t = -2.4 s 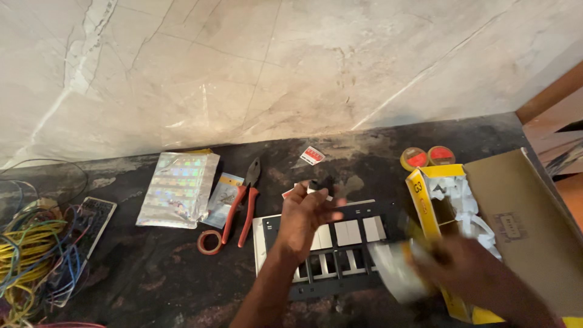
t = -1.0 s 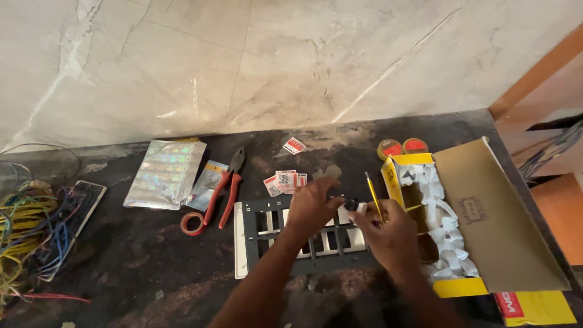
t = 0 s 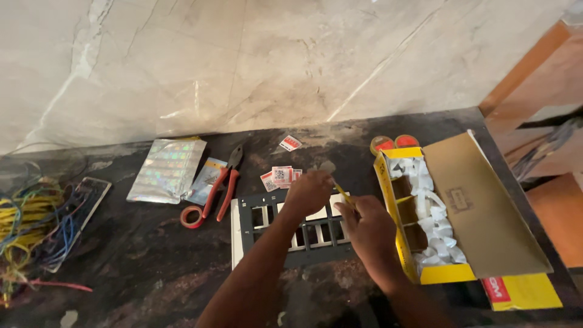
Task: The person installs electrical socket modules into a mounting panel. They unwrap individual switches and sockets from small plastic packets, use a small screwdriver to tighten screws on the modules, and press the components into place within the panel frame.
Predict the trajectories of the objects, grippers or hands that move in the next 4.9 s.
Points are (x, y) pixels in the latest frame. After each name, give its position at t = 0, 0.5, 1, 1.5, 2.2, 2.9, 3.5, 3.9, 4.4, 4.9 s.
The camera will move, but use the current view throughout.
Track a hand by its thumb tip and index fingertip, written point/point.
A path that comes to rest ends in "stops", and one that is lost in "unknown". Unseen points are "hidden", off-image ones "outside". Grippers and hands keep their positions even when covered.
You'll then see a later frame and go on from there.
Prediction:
yellow screwdriver: (347, 199) (361, 201) (365, 204) (415, 193) (384, 178) (351, 187) (370, 188) (332, 196) (342, 198) (350, 209)
white and black switch module: (336, 205) (338, 208) (340, 212) (348, 208) stops
small white plastic packet: hidden hidden hidden hidden (365, 195) (321, 182) (317, 180) (316, 173) (311, 177) (329, 173)
left hand: (330, 179)/(328, 181) (343, 200)/(325, 183) (344, 202)/(330, 183) (347, 171)/(340, 172) (359, 212)/(350, 198) (315, 176)/(326, 186) (311, 175)/(311, 186) (307, 169)/(317, 179) (308, 185)/(311, 183) (321, 175)/(318, 184)
right hand: (338, 207)/(348, 203) (339, 213)/(360, 218) (339, 216)/(356, 215) (406, 204)/(426, 207) (377, 197)/(383, 199) (352, 199)/(352, 181) (374, 200)/(374, 200) (341, 208)/(337, 201) (354, 207)/(350, 201) (324, 192)/(322, 196)

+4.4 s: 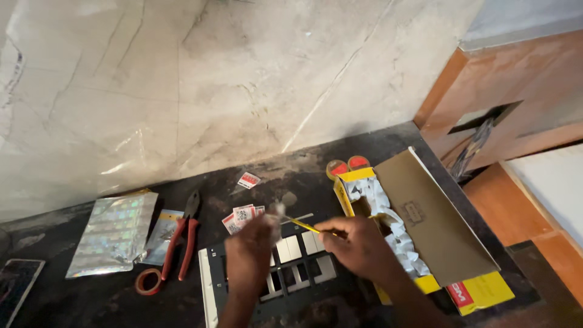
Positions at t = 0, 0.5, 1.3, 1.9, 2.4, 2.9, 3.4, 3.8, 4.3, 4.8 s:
yellow screwdriver: (310, 228) (319, 238) (333, 237) (331, 219) (342, 213) (320, 227) (319, 206) (308, 181) (319, 171) (326, 183)
white and black switch module: hidden hidden hidden (281, 215) (268, 215) (272, 223) (258, 235) (260, 235) (262, 225) (265, 229)
small white plastic packet: (273, 221) (291, 211) (289, 229) (295, 221) (302, 208) (285, 198) (285, 198) (285, 198) (284, 201) (297, 191)
red and white QR coupon: hidden hidden hidden hidden (277, 233) (289, 239) (281, 203) (246, 194) stops
left hand: (274, 222)/(276, 219) (285, 209)/(284, 218) (283, 222)/(277, 219) (285, 207)/(296, 214) (270, 219)/(273, 212) (283, 226)/(277, 215) (267, 230)/(262, 230) (269, 231)/(265, 229) (268, 223)/(264, 215) (274, 228)/(272, 221)
right hand: (323, 236)/(318, 229) (291, 226)/(290, 229) (307, 232)/(310, 236) (305, 217)/(311, 225) (318, 207)/(323, 211) (295, 236)/(298, 234) (292, 205)/(293, 201) (295, 209)/(316, 183) (302, 193)/(316, 170) (309, 193)/(323, 188)

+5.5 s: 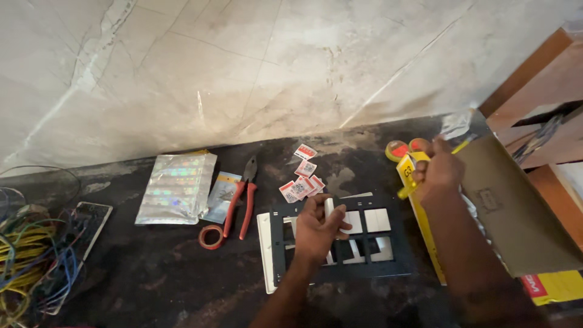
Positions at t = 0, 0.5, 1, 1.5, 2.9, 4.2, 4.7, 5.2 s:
yellow screwdriver: (433, 169) hidden hidden hidden (413, 234) (353, 245) (340, 251) (339, 258)
black mounting panel: (339, 238) (339, 238) (339, 238) (339, 238) (340, 228) (333, 216) stops
white and black switch module: (383, 220) hidden hidden hidden (381, 199) (367, 180) stops
white and black switch module: (328, 209) (344, 204) (367, 212) (382, 217) (397, 224) (339, 228) (330, 229) (331, 228)
left hand: (341, 207)/(332, 199) (347, 201)/(341, 199) (356, 220)/(351, 202) (372, 229)/(362, 207) (290, 212)/(290, 217) (277, 211)/(281, 216) stops
right hand: (435, 137)/(425, 143) (352, 221)/(353, 196) (370, 224)/(379, 206) (377, 234)/(387, 198) (392, 231)/(400, 224) (332, 241)/(346, 232) (324, 245)/(338, 234) (331, 245)/(337, 234)

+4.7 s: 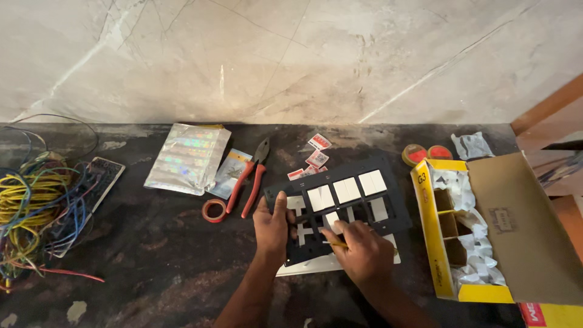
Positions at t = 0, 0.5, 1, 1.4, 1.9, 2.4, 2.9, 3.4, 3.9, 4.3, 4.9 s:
yellow screwdriver: (338, 243) (336, 250) (342, 252) (368, 230) (361, 229) (363, 216) (470, 202) (479, 204) (495, 201) (512, 219) (406, 221)
black mounting panel: (336, 210) (337, 208) (338, 208) (344, 210) (350, 217) stops
white and black switch module: (377, 181) (378, 180) (380, 180) (386, 182) (401, 194) (402, 192) (400, 203) stops
white and black switch module: (332, 220) (333, 219) (337, 220) (342, 223) (345, 229) stops
white packet with yellow stripe: hidden hidden hidden hidden hidden hidden hidden hidden (461, 199) (477, 196) (371, 226)
left hand: (283, 194)/(286, 202) (282, 193)/(285, 203) (284, 194)/(286, 201) (288, 196)/(292, 203) (296, 193)/(299, 201) (300, 193)/(302, 199) (308, 191)/(300, 196) (291, 189)/(279, 185) (302, 191)/(295, 191) (314, 194)/(308, 195) (377, 219)/(378, 218)
right hand: (323, 234)/(339, 226) (330, 236)/(338, 226) (329, 234)/(340, 234) (338, 236)/(354, 222) (336, 245)/(361, 235) (345, 220)/(363, 231) (437, 209)/(459, 208) (468, 205)/(476, 208) (471, 202)/(479, 210) (497, 206)/(488, 216) (387, 212)/(379, 213)

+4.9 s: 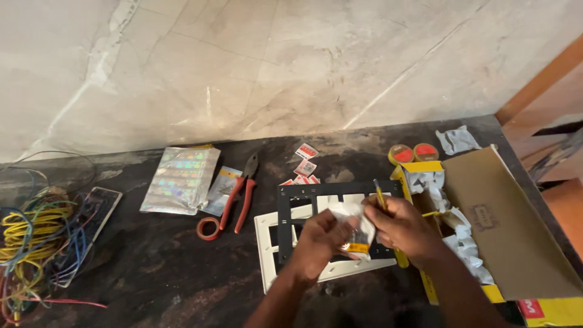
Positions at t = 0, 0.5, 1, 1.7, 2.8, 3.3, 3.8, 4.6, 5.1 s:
yellow screwdriver: (388, 219) (344, 224) (344, 217) (351, 216) (383, 228) (384, 222) (379, 208) (365, 193) (379, 198)
white and black switch module: hidden hidden hidden hidden hidden hidden hidden (331, 220) (317, 218)
white packet with yellow stripe: (353, 228) (326, 209) (325, 207) (327, 210) (346, 211) (350, 202) (346, 195) (339, 192) (342, 187)
red and white QR coupon: hidden hidden hidden hidden (314, 195) (267, 153) stops
left hand: (355, 221)/(358, 219) (320, 200)/(325, 205) (316, 207)/(319, 199) (324, 198)/(326, 207) (302, 191)/(307, 196) (331, 200)/(329, 190) (340, 216)/(333, 202) (329, 206)/(327, 206) (304, 197)/(326, 205)
right hand: (368, 212)/(362, 214) (346, 233)/(344, 237) (349, 232)/(356, 234) (338, 224)/(341, 224) (359, 214)/(360, 230) (362, 209)/(357, 225) (357, 197)/(356, 210) (347, 189)/(353, 207) (351, 187)/(359, 206)

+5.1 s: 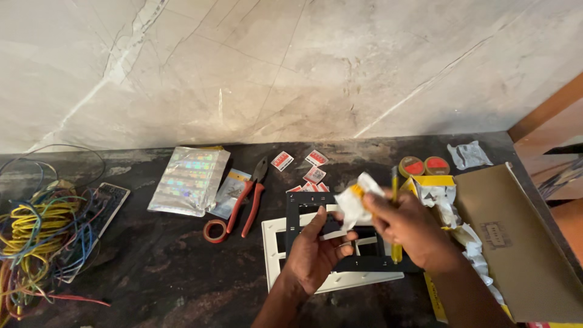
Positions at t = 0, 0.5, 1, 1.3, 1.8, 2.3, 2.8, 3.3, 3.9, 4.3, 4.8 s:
yellow screwdriver: (396, 214) (354, 231) (371, 233) (353, 254) (347, 260) (347, 256) (375, 247) (372, 242) (360, 240) (364, 242) (471, 216)
black mounting panel: (351, 231) (351, 231) (356, 230) (357, 238) (359, 238) (359, 237) (363, 238) (360, 229) (351, 225) (356, 232) (342, 232)
white and black switch module: (399, 216) (399, 216) (402, 215) (400, 219) (402, 218) (402, 218) (416, 223) (417, 208) (401, 199) (404, 210) (386, 210)
white and black switch module: (348, 242) (349, 240) (349, 237) hidden hidden hidden (358, 253) (354, 246) (347, 241) (350, 248) (338, 245)
white and black switch module: (332, 230) (340, 233) (340, 244) (343, 247) (345, 248) (344, 247) (345, 254) (342, 248) (335, 242) (339, 250) (327, 247)
white packet with yellow stripe: (359, 200) (366, 158) stops
left hand: (320, 207)/(343, 217) (328, 203)/(334, 221) (309, 220)/(294, 220) (313, 219)/(317, 233) (306, 215)/(320, 234) (307, 215)/(322, 234) (305, 215)/(317, 234) (296, 217)/(307, 234) (288, 213)/(300, 228) (296, 216)/(307, 233) (291, 216)/(297, 224)
right hand: (369, 201)/(375, 221) (339, 244)/(338, 224) (345, 243)/(354, 238) (335, 255)/(348, 245) (342, 262)/(350, 248) (346, 262)/(348, 237) (349, 253)/(367, 266) (341, 246)/(361, 257) (336, 250)/(360, 252) (343, 241)/(369, 260) (450, 221)/(478, 213)

